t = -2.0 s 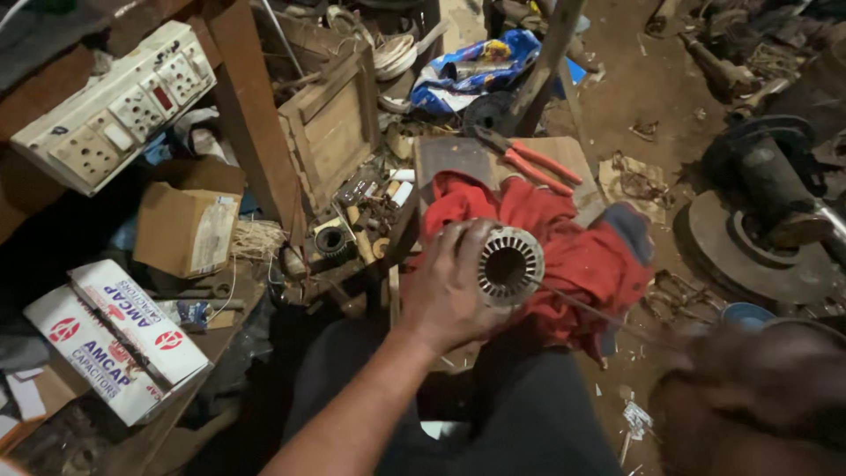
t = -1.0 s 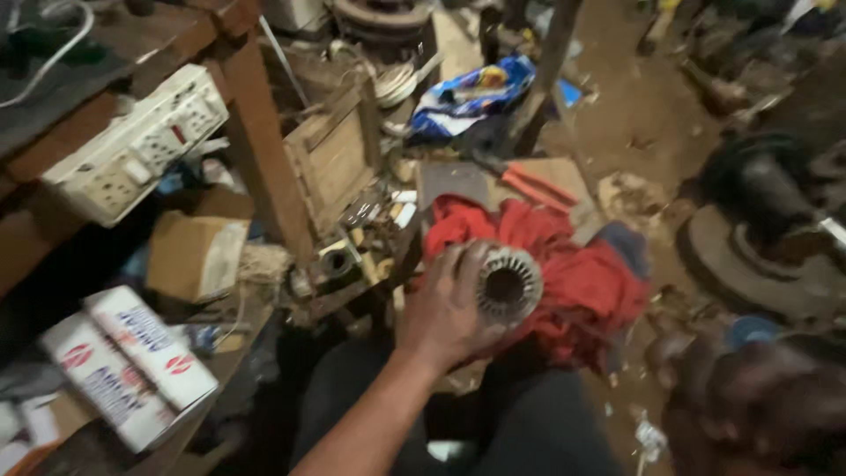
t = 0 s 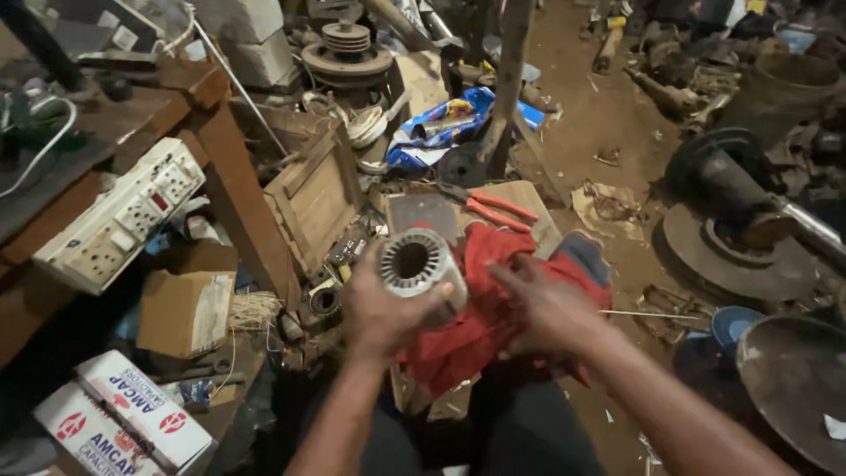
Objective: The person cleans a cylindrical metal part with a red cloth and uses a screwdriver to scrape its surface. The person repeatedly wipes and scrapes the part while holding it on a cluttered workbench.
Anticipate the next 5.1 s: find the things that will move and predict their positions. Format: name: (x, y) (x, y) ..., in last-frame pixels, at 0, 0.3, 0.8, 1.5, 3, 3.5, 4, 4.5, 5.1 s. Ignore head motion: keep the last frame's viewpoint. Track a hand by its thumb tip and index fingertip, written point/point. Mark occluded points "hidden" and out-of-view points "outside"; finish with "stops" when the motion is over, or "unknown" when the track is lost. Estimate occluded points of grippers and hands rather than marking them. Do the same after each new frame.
slotted cylindrical metal stator: (422, 270) (391, 255) (444, 263) (466, 288) (479, 309) (478, 297) (476, 307) (486, 307) (469, 287)
green-handled screwdriver: (648, 313) hidden hidden hidden (616, 395) (603, 390) (608, 399) (588, 382) (590, 366)
red cloth: (502, 304) (536, 293) (588, 243) (537, 252) stops
left hand: (447, 289)/(401, 245) (419, 270)/(363, 220) (473, 284)/(418, 232) (489, 315)/(440, 256) (498, 334)/(455, 274) (489, 319)/(451, 266) (496, 329)/(451, 272) (496, 338)/(461, 275) (484, 330)/(438, 267)
right hand: (514, 350)/(497, 269) (571, 270)/(561, 230) (615, 156)/(623, 126) (830, 295)/(790, 346) (811, 370)/(766, 395) (763, 381)/(727, 405) (783, 378)/(746, 403) (769, 373)/(735, 400) (758, 355)/(732, 385)

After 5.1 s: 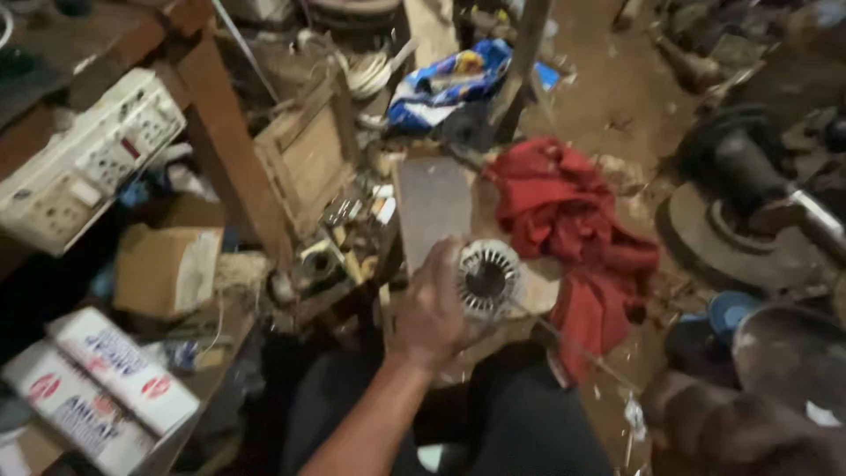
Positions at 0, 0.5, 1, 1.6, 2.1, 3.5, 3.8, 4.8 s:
slotted cylindrical metal stator: (488, 279) (497, 300) (492, 290) (499, 316) (500, 308) (500, 293) (503, 311) (479, 265)
green-handled screwdriver: (621, 381) (633, 390) (556, 347) (584, 376) (679, 407) (591, 338) (586, 386) hidden
left hand: (500, 327)/(455, 254) (520, 320)/(471, 257) (506, 326)/(472, 257) (479, 314)/(471, 266) (512, 326)/(471, 269) (518, 323)/(473, 256) (471, 312)/(474, 269) (503, 299)/(450, 228)
right hand: (834, 394)/(794, 423) (744, 385)/(716, 414) (726, 395)/(702, 424) (754, 409)/(733, 437) outside (625, 431)/(624, 455) (588, 469)/outside (796, 360)/(763, 375)

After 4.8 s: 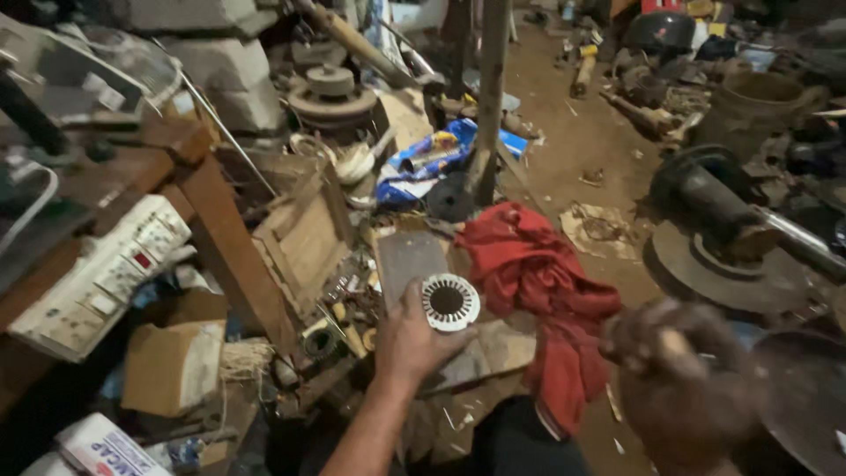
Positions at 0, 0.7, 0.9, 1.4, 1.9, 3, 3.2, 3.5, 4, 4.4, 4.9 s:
slotted cylindrical metal stator: (449, 303) (447, 316) (444, 278) (461, 283) (440, 298) (437, 286) (436, 286) (444, 287) stops
green-handled screwdriver: hidden (617, 327) (629, 323) (609, 328) (606, 335) (593, 338) stops
left hand: (475, 330)/(420, 274) (460, 281)/(412, 288) (462, 281)/(417, 241) (455, 321)/(457, 260) (445, 277)/(448, 267) (436, 311)/(435, 298) (436, 305)/(436, 296) (445, 300)/(439, 301) (425, 283)/(419, 259) (435, 311)/(433, 297) (443, 311)/(442, 292)
right hand: (678, 340)/(665, 358) (614, 299)/(590, 317) (633, 295)/(602, 314) (605, 306)/(582, 322) stops

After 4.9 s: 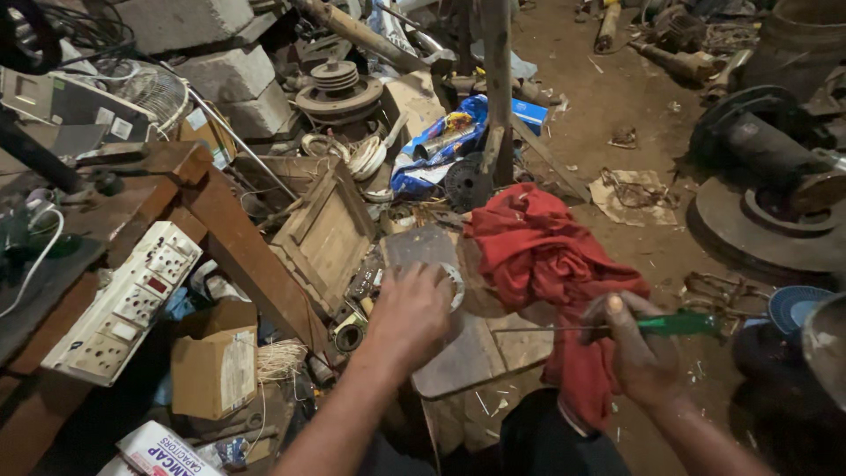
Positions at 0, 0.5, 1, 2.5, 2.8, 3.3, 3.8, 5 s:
slotted cylindrical metal stator: (447, 287) (446, 289) (446, 289) (442, 304) (447, 308) (446, 304) (440, 301) (456, 316)
green-handled screwdriver: (608, 327) (610, 328) (611, 332) (574, 341) (559, 345) (602, 342) (642, 368) (557, 392)
left hand: (446, 314)/(444, 294) (434, 287)/(426, 267) (441, 321)/(444, 310) (455, 339)/(420, 272) (451, 336)/(425, 275) (458, 324)/(422, 267) (460, 330)/(415, 262) (435, 326)/(430, 280)
right hand: (616, 300)/(592, 319) (612, 301)/(589, 320) (615, 306)/(590, 323) (548, 319)/(541, 333) (527, 326)/(529, 337) (590, 306)/(569, 336) (697, 346)/(628, 347) (534, 402)/(530, 399)

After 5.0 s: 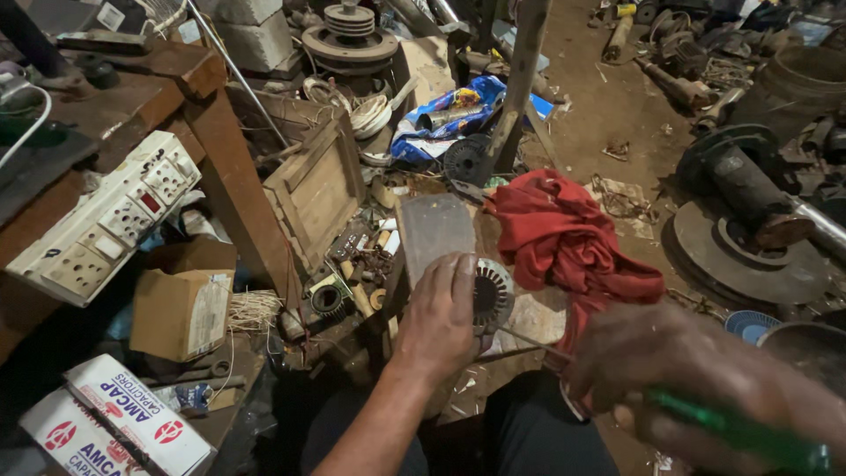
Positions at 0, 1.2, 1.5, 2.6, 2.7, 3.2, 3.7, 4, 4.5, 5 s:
green-handled screwdriver: (641, 393) (620, 404) (633, 403) (487, 331) (492, 328) (567, 300) (624, 361) (622, 355) (692, 384) (673, 373)
left hand: (460, 303)/(465, 255) (492, 315)/(450, 245) (493, 317)/(454, 249) (494, 310)/(469, 265) (491, 311)/(468, 265) (505, 319)/(467, 266) (494, 327)/(458, 254) (496, 322)/(468, 254) (498, 320)/(468, 257) (473, 318)/(472, 263)
right hand: (620, 400)/(600, 395) (717, 421)/(632, 459) (633, 393)/(615, 392) (505, 330)/(506, 319) (503, 330)/(507, 319) (548, 309)/(550, 297) (608, 343)/(594, 352) (610, 343)/(591, 349) (709, 379)/(655, 364) (663, 351)/(614, 342)

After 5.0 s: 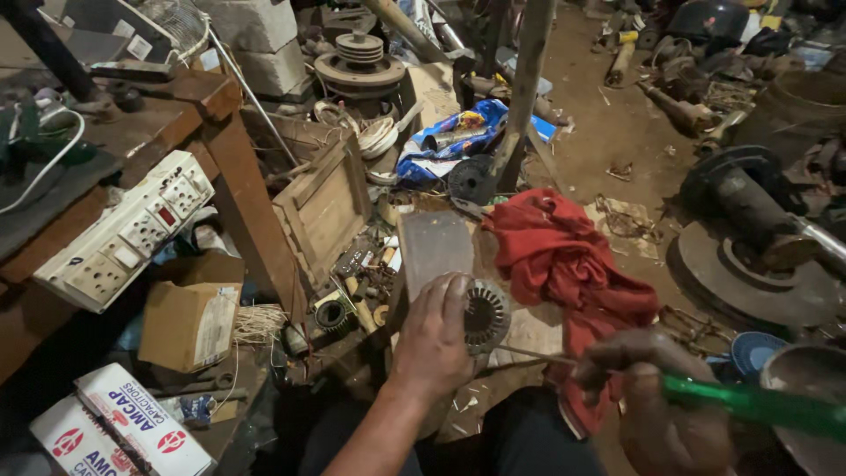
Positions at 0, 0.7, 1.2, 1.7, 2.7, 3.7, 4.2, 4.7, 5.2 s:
slotted cylindrical metal stator: (480, 316) (481, 316) (488, 319) (493, 316) (485, 309) (482, 304) (474, 310) (483, 338) (478, 319)
green-handled screwdriver: (654, 382) (626, 348) (609, 349) (588, 409) (630, 432) (620, 415) (609, 398) (636, 452) (606, 415)
left hand: (466, 329)/(464, 274) (474, 335)/(462, 277) (472, 328)/(474, 278) (487, 332)/(477, 278) (492, 341)/(465, 264) (480, 350)/(460, 269) (473, 349)/(458, 272) (487, 352)/(477, 273) (472, 355)/(462, 279)
right hand: (642, 360)/(599, 352) (595, 333)/(571, 329) (573, 323)/(562, 341) (569, 411)/(569, 378) (642, 463)/(642, 428) (634, 437)/(645, 408) (641, 428)/(646, 406) (612, 418)/(604, 399) (592, 421)/(597, 398)

